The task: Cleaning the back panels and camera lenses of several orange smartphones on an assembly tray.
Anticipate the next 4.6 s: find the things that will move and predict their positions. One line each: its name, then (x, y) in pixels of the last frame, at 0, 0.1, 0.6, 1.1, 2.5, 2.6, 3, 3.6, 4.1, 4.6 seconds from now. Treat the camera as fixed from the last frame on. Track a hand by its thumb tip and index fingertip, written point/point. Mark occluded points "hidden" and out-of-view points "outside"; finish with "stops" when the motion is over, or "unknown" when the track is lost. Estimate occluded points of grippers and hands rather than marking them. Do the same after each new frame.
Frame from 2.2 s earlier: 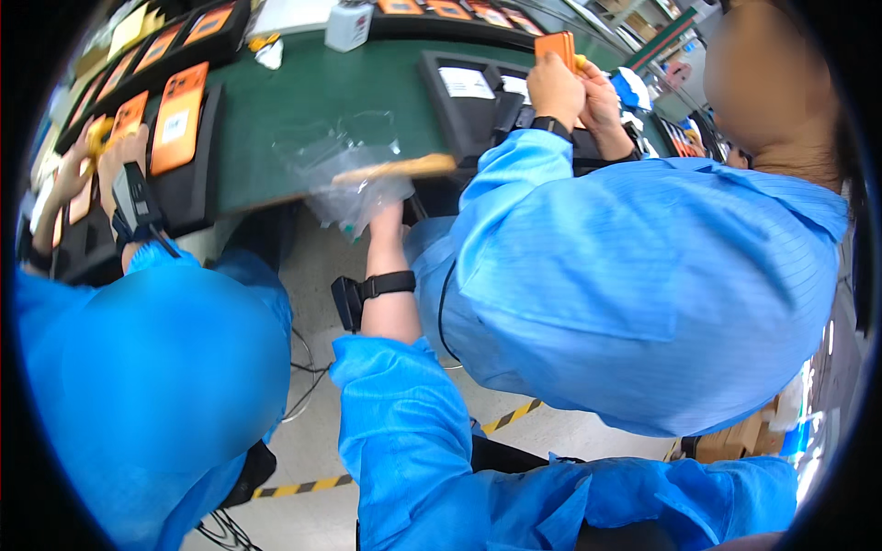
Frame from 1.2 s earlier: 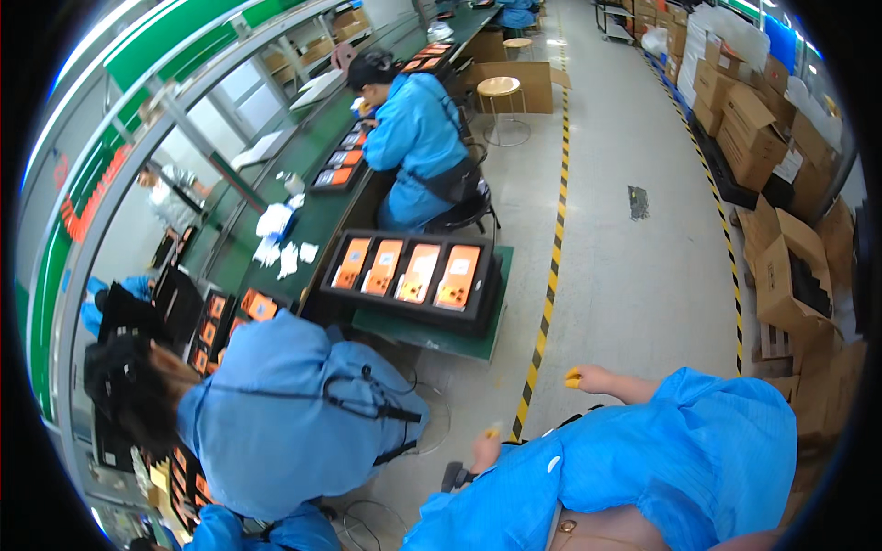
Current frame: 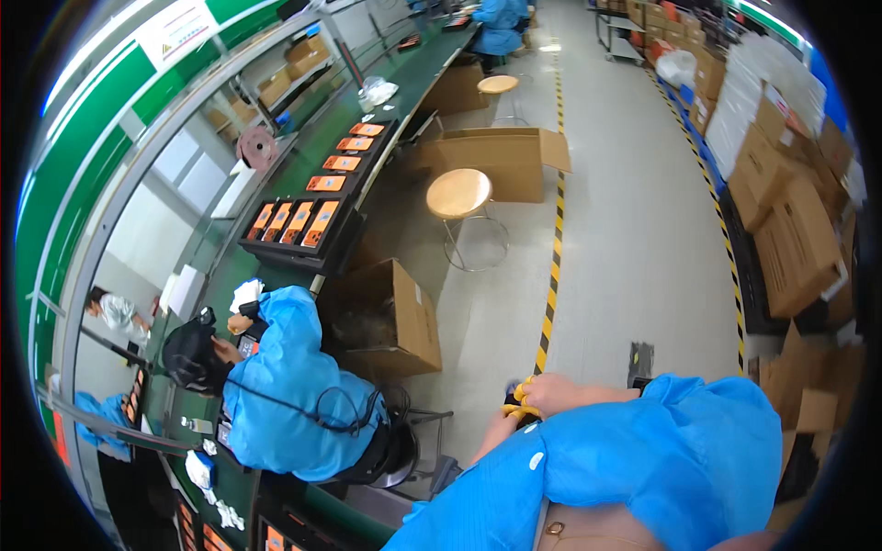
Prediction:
left hand: (518, 407)/(523, 406) (507, 357)/(513, 361) (432, 236)/(426, 241) (371, 168)/(345, 180) (366, 154)/(350, 156) (365, 148)/(350, 150) (365, 162)/(354, 167) (366, 168)/(354, 175) (365, 169)/(352, 178) (350, 164)/(343, 163)
right hand: (530, 409)/(529, 402) (519, 357)/(521, 353) (454, 204)/(456, 204) (375, 166)/(378, 168) (366, 145)/(366, 145) (366, 144)/(363, 142) (354, 138)/(351, 139) (363, 146)/(360, 147) (363, 150)/(357, 151) (378, 161)/(366, 163)

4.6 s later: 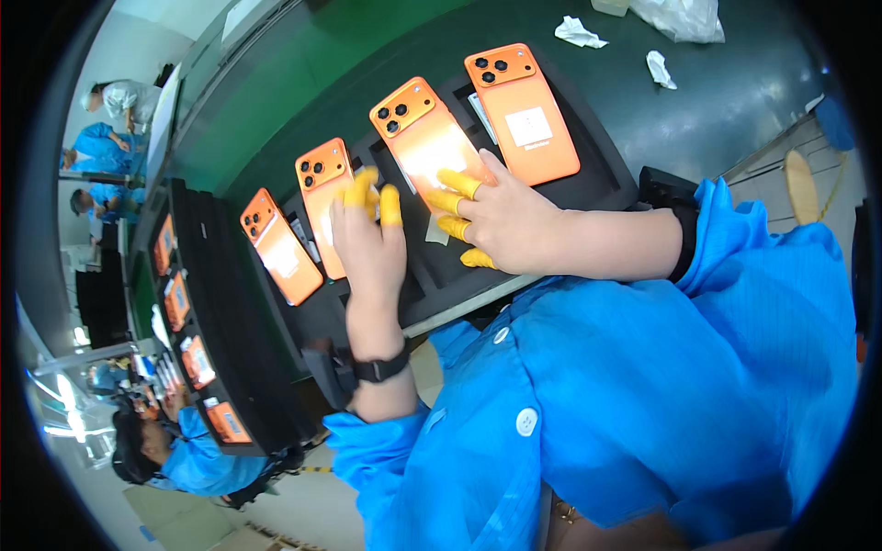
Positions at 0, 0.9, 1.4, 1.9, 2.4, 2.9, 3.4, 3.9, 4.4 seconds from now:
clear protective film: hidden hidden hidden hidden (445, 156) (445, 156) (444, 156) (437, 147) (424, 124)
small piece of tape: (437, 231) (450, 221) (449, 222) (464, 195) (479, 167) (474, 167) (471, 131) (454, 102) (418, 81)
left hand: (391, 192)/(375, 174) (417, 160)/(413, 135) (417, 165)/(414, 143) (418, 160)/(414, 138) (418, 163)/(410, 142) (449, 194)/(401, 136) (452, 199)/(393, 137) (450, 200)/(390, 137) (450, 198)/(386, 136)
right hand: (470, 251)/(443, 215) (469, 231)/(464, 215) (462, 231)/(462, 221) (457, 198)/(469, 191) (481, 148)/(479, 151) (477, 150)/(474, 152) (469, 118)/(469, 127) (454, 85)/(450, 92) (412, 66)/(416, 77)

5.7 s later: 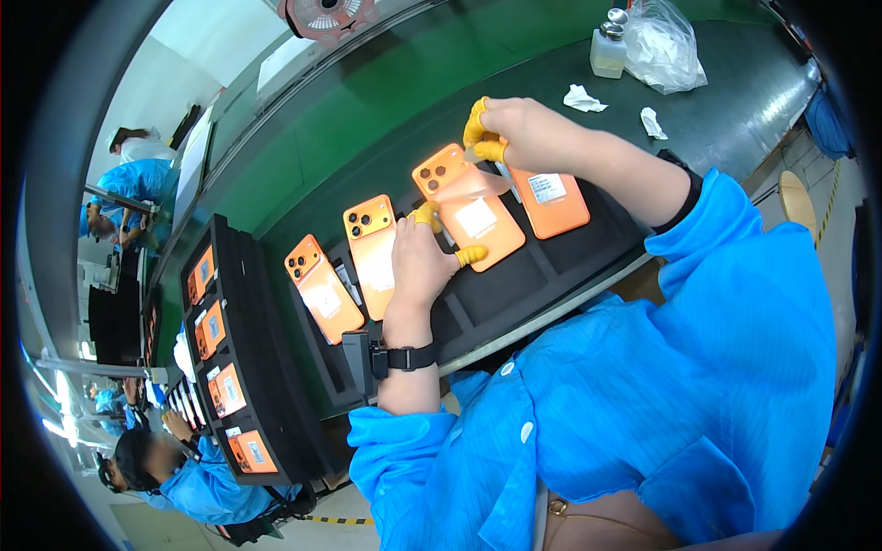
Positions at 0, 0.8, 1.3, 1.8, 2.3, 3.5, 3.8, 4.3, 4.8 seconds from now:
clear protective film: (466, 179) (457, 187) (452, 175) (442, 61) (390, 215) (673, 189) (669, 184) (683, 200) (682, 199)
small piece of tape: (471, 154) (469, 157) (467, 158) (431, 38) (380, 170) (702, 208) (709, 207) (754, 198) (734, 199)
left hand: (482, 253)/(435, 207) (479, 253)/(437, 206) (483, 251)/(437, 207) (481, 251)/(435, 205) (412, 277)/(383, 250) (642, 245)/(647, 214) (661, 213)/(667, 195) (678, 209)/(677, 194) (629, 269)/(625, 251)
right hand: (482, 156)/(479, 140) (495, 246)/(474, 201) (471, 148)/(454, 127) (451, 19)/outside (393, 143)/(361, 119) (699, 230)/(693, 218) (693, 245)/(692, 228) (736, 208)/(743, 202) (723, 211)/(723, 197)

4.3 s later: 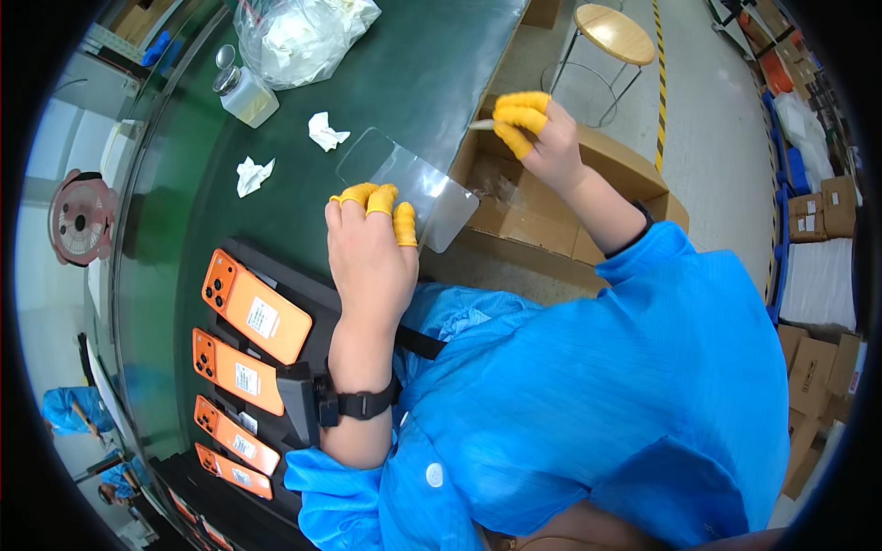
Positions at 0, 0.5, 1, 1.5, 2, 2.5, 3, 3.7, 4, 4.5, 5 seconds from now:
small piece of tape: (481, 125) (465, 136) (472, 147) (451, 139) hidden hidden hidden (437, 161) stops
left hand: (401, 214)/(390, 195) (378, 340)/(359, 330) (394, 375)/(378, 364) (395, 375)/(380, 367) (325, 434)/(315, 434) (312, 452)/(309, 469) (310, 448)/(309, 467) (305, 458)/(305, 458) (293, 461)/(286, 473) (284, 459)/(280, 470) (277, 464)/(272, 465)
right hand: (494, 128)/(497, 115) (490, 135)/(476, 122) (489, 144)/(482, 142) (492, 125)/(483, 110) (502, 123)/(475, 109) (500, 147)/(477, 113) (501, 136)/(482, 112) (494, 143)/(478, 108) (495, 150)/(482, 105) (289, 420)/(232, 378) (204, 288)/(183, 274)

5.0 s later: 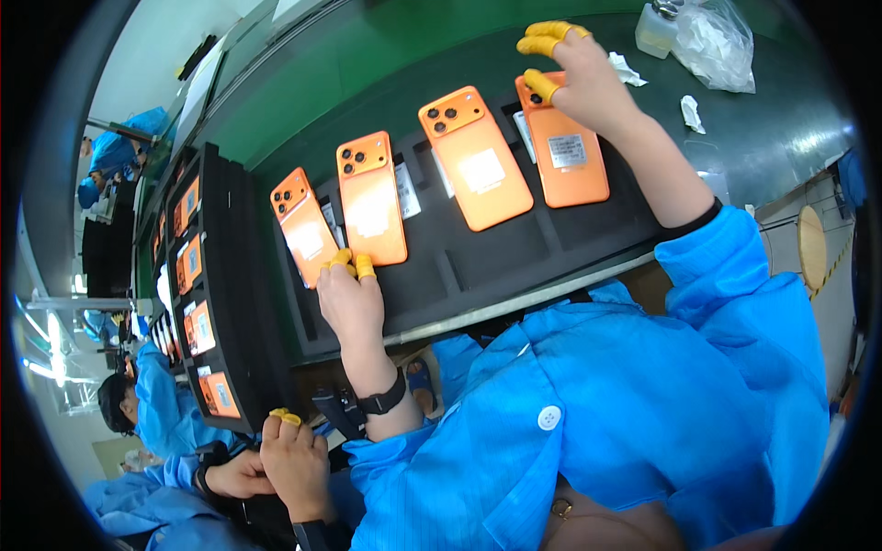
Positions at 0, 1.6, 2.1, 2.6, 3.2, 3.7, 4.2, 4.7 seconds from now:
small piece of tape: (750, 211) (727, 211) (735, 230) (694, 213) hidden hidden hidden hidden
left hand: (359, 263)/(346, 259) (443, 203)/(437, 196) (441, 204)/(435, 198) (420, 193)/(409, 189) (399, 188)/(384, 183) (410, 193)/(395, 192) (443, 201)/(436, 196) (441, 216)/(435, 207)
right hand: (532, 75)/(528, 47) (737, 221)/(726, 224) (751, 227)/(737, 236) (701, 212)/(690, 213) (692, 183)/(680, 187) (677, 181)/(669, 178) (661, 190)/(655, 182) (634, 245)/(630, 237)

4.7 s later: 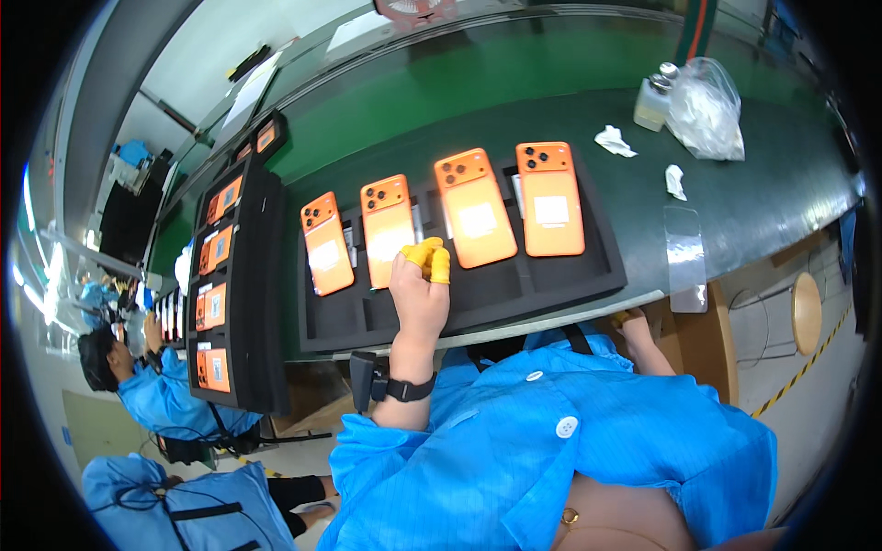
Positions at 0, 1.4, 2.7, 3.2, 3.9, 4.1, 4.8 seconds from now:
left hand: (436, 255)/(433, 247) (384, 282)/(378, 274) (358, 285)/(354, 271) (366, 290)/(363, 276) (367, 289)/(362, 276) (369, 290)/(364, 276) (403, 318)/(396, 296)

